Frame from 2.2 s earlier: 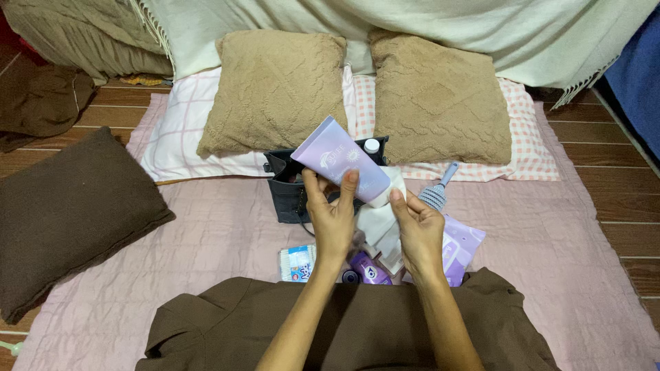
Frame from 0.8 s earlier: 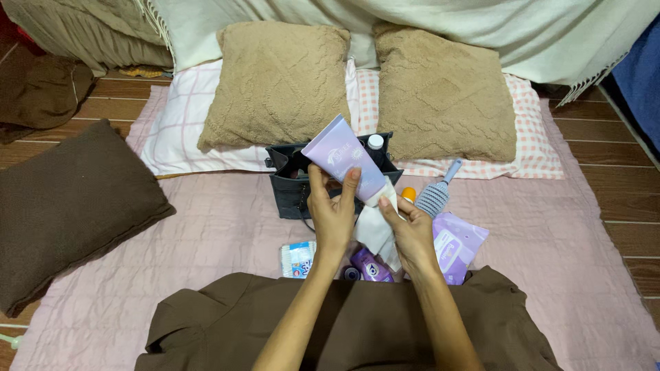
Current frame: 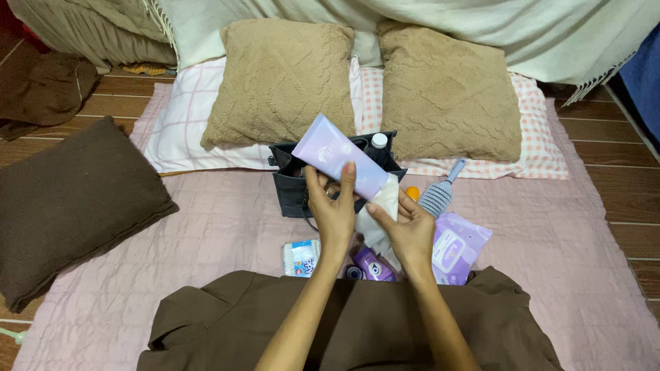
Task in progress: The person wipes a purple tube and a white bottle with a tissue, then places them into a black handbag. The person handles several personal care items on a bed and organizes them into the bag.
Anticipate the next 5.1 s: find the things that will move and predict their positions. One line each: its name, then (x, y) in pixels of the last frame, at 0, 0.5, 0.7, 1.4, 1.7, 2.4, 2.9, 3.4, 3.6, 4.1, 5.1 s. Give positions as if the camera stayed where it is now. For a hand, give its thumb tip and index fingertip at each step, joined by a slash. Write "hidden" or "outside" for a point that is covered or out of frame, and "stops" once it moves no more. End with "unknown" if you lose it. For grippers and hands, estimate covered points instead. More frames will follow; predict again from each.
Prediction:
purple tube: (343, 159) (343, 161) (348, 159) (338, 163) (332, 167) (332, 165) (332, 158) (334, 143) (335, 136) (341, 123) (345, 149)
white tissue: (377, 216) (386, 201) (378, 217) (364, 233) (370, 248) (352, 256) stops
left hand: (350, 165)/(327, 154) (351, 166)/(330, 155) (353, 165)/(335, 154) (342, 167)/(327, 158) (333, 168)/(310, 154) (326, 164)/(313, 159) (321, 159)/(318, 156) (315, 140)/(316, 128) (316, 133)/(316, 122) (305, 163)/(299, 155) (310, 188)/(286, 154)
right hand: (371, 207)/(385, 186) (365, 211)/(391, 177) (377, 201)/(389, 178) (373, 215)/(365, 211) (367, 236)/(370, 229) (396, 182)/(376, 178) (358, 177)/(359, 162) (348, 156)/(346, 145) (347, 151)/(347, 141) (348, 140)/(351, 127) (348, 157)/(355, 132)

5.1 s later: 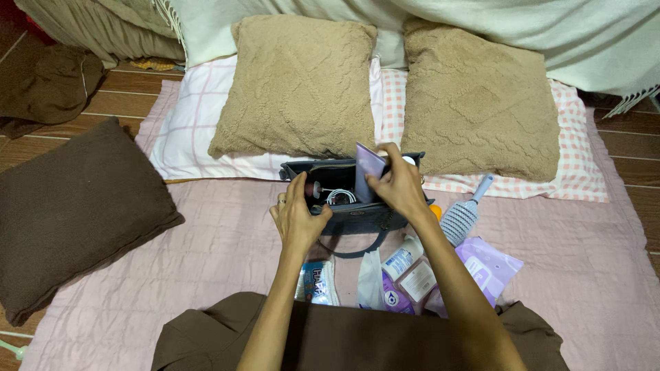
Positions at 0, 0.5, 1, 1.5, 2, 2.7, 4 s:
purple tube: (368, 173) (332, 179) (350, 183) (345, 188) (340, 188) (341, 195) (341, 195)
left hand: (327, 211)/(302, 173) (327, 210)/(302, 172) (328, 210)/(301, 173) (328, 211)/(303, 174) (327, 208)/(303, 174) (326, 204)/(304, 175) (363, 254)/(363, 240)
right hand: (370, 179)/(378, 151) (349, 174)/(356, 174) (368, 177)/(373, 178) (361, 184)/(371, 181) (363, 179)/(371, 181) (375, 167)/(374, 162) (373, 277)/(387, 265)

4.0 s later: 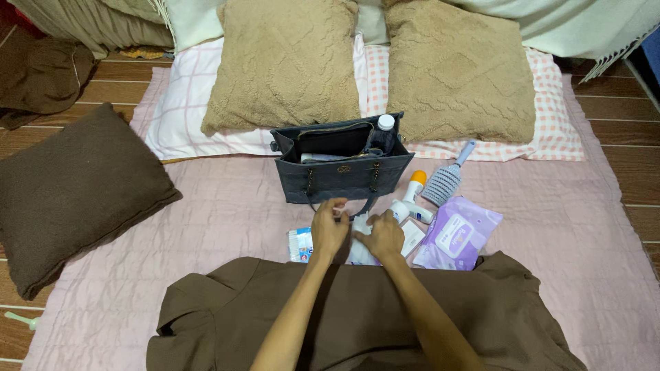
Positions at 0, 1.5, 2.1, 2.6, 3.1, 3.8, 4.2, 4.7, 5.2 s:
white tissue: (361, 239) (380, 208) (393, 202) (393, 203) (404, 209) (424, 209) (422, 190) (374, 161) (361, 176)
white Milcu powder bottle: (379, 221) (379, 221) (379, 221) (379, 221) (379, 221) (381, 211) (392, 193) (373, 164) (361, 157)
left hand: (344, 213)/(344, 200) (371, 204)/(370, 198) (388, 192)/(375, 180) (385, 188)/(380, 172) (387, 186)/(379, 180) (383, 217)/(368, 208) (386, 203)/(377, 181) (355, 172)/(359, 151) (344, 164)/(347, 140)
right hand: (357, 237)/(370, 226) (391, 192)/(377, 202) (409, 194)/(400, 183) (417, 193)/(406, 179) (422, 204)/(414, 199) (450, 196)/(438, 194) (414, 189)/(416, 178) (376, 178)/(381, 147) (366, 188)/(380, 155)

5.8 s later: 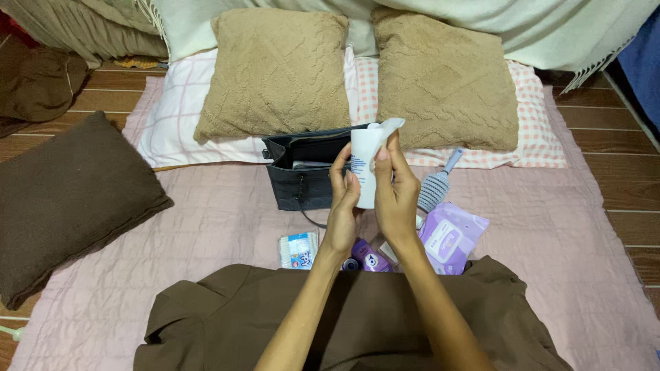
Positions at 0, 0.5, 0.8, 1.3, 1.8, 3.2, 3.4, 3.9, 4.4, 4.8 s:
white tissue: (384, 137) (363, 183) (367, 169) (389, 138) (398, 148) (389, 143) (389, 143) (386, 157) (379, 158) (379, 145)
white Milcu powder bottle: (364, 168) (358, 154) (361, 156) (371, 166) (372, 175) (367, 181) (367, 179) (364, 175) (366, 178) (367, 180)
left hand: (348, 171)/(351, 146) (336, 161)/(340, 135) (343, 164)/(343, 138) (355, 171)/(356, 143) (343, 170)/(364, 149) (339, 175)/(361, 158) (340, 172)/(361, 155) (345, 173)/(354, 150) (356, 178)/(358, 151) (343, 174)/(357, 156)
right hand: (382, 152)/(393, 125) (367, 191)/(381, 158) (368, 186)/(383, 155) (388, 157)/(401, 130) (411, 142)/(389, 143) (397, 142)/(381, 153) (398, 140)/(382, 147) (376, 155)/(386, 130) (379, 143)/(384, 128) (389, 134)/(374, 145)

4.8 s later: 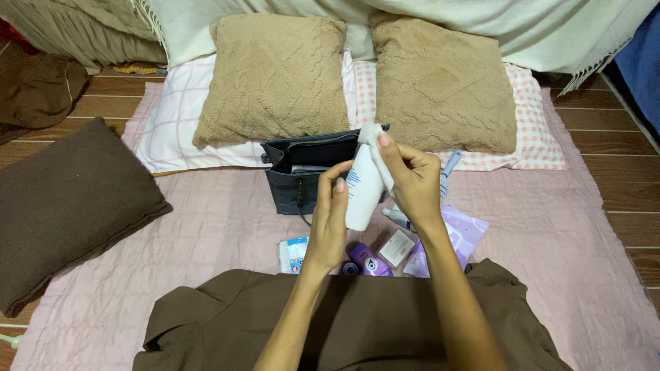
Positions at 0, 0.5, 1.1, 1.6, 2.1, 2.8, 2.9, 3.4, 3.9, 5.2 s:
white tissue: (375, 150) (381, 154) (368, 163) (383, 146) (375, 157) (382, 152) (372, 156) (375, 146) (390, 135) (367, 159)
left hand: (339, 180)/(354, 162) (360, 189)/(352, 171) (359, 184)/(366, 178) (343, 178)/(372, 184) (351, 180)/(370, 183) (348, 173)/(369, 176) (353, 175)/(371, 171) (356, 177)/(373, 171) (340, 169)/(372, 179) (359, 181)/(361, 160)
right hand: (385, 140)/(370, 150) (386, 151)/(380, 139) (382, 143)/(374, 143) (394, 146)/(375, 151) (378, 153)/(377, 142) (378, 155)/(379, 138) (372, 153)/(380, 134) (389, 129)/(373, 143) (407, 138)/(384, 150) (380, 139)/(382, 122)

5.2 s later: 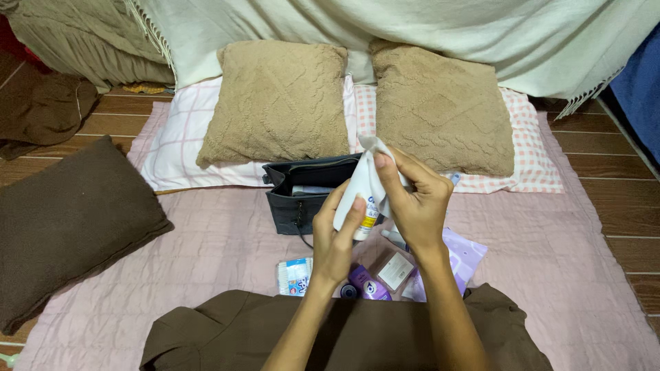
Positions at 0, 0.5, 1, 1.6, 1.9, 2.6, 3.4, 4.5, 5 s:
white tissue: (367, 177) (387, 163) (392, 165) (383, 168) (386, 171) (389, 161) (391, 163) (386, 186) (405, 160)
white Milcu powder bottle: (366, 201) (363, 193) (365, 190) (363, 195) (366, 199) (367, 194) (374, 190) (370, 180) (379, 179)
left hand: (359, 199)/(361, 177) (340, 187)/(349, 189) (356, 188)/(366, 194) (337, 181)/(373, 196) (343, 181)/(383, 196) (366, 193)/(363, 193) (351, 181)/(380, 192) (365, 184)/(357, 167) (375, 189)/(366, 170)
right hand: (379, 159)/(382, 142) (389, 164)/(389, 147) (388, 163)/(390, 149) (382, 162)/(383, 146) (384, 167)/(382, 149) (390, 154)/(387, 148) (415, 155)/(391, 141) (408, 178)/(378, 174) (404, 172)/(389, 166)

